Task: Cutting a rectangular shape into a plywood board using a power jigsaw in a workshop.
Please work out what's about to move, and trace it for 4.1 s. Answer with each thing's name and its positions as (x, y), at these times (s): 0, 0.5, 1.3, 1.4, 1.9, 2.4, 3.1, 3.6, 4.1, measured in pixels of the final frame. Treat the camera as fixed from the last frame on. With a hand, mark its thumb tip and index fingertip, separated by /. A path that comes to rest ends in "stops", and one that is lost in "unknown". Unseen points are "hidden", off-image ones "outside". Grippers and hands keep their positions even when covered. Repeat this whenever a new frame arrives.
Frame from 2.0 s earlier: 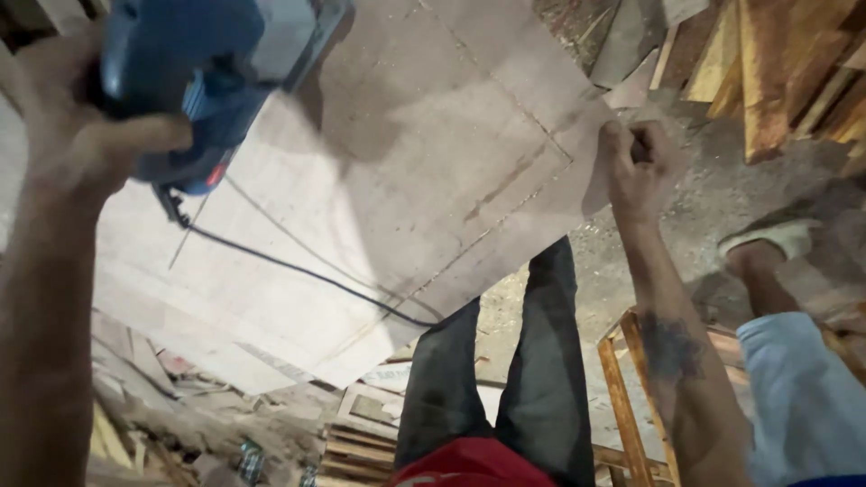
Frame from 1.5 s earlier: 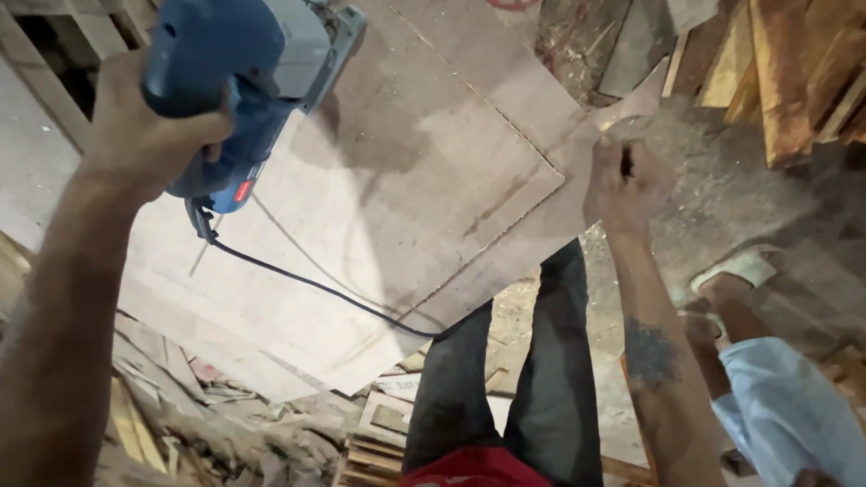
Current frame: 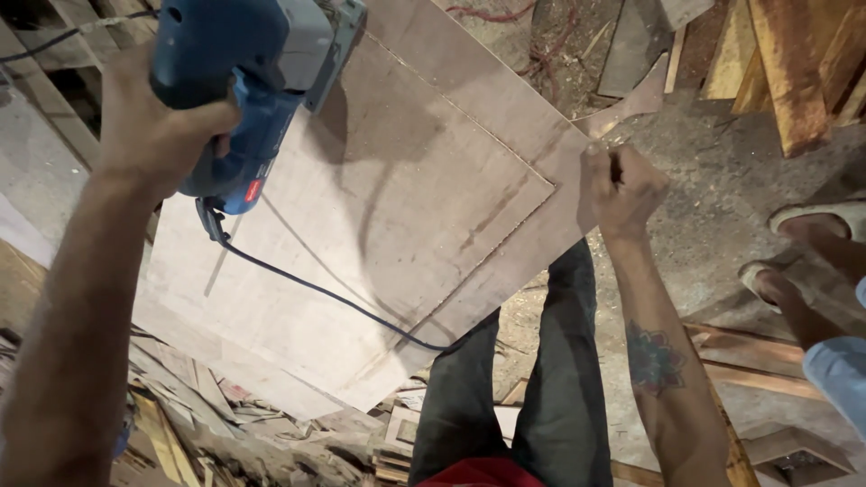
blue power jigsaw: (250, 88) (227, 130) outside outside outside outside outside outside outside
plywood board frame with rectangular opening: (501, 273) (486, 297) (457, 258) (432, 254) (357, 287) (228, 377) outside outside outside
rectangular plywood panel: (359, 196) (361, 223) (352, 156) (358, 145) (214, 193) (66, 348) (212, 2) stops
left hand: (230, 114)/(222, 92) (213, 167)/(199, 120) outside outside outside outside outside outside outside
right hand: (593, 143)/(606, 165) (579, 149)/(596, 170) (596, 137)/(619, 136) (602, 152)/(634, 145) (428, 208)/(461, 179) (255, 396)/(186, 381) outside outside outside

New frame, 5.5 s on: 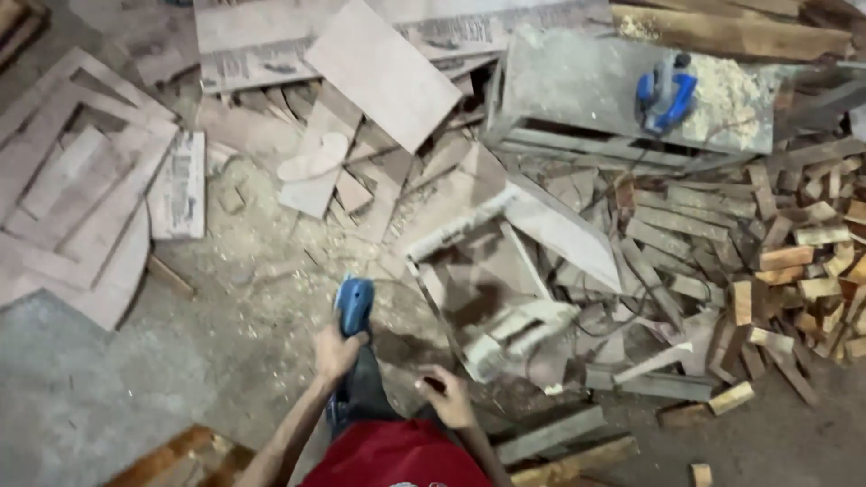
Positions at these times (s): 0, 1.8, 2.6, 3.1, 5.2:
blue power jigsaw: (352, 318) (722, 241) (487, 38) outside outside
rectangular plywood panel: (568, 233) (568, 233) (568, 233) (568, 233) (402, 195)
white wooden stool frame: (487, 284) (487, 284) (431, 325) (424, 322) (524, 124)
left hand: (365, 335)/(341, 310) (369, 240)/(363, 234) (398, 231)/(390, 233) (389, 244)/(378, 248) unknown
right hand: (422, 381)/(423, 367) (710, 291)/(738, 289) (506, 110)/(509, 88) (485, 241)/(471, 219) (454, 189)/(459, 187)

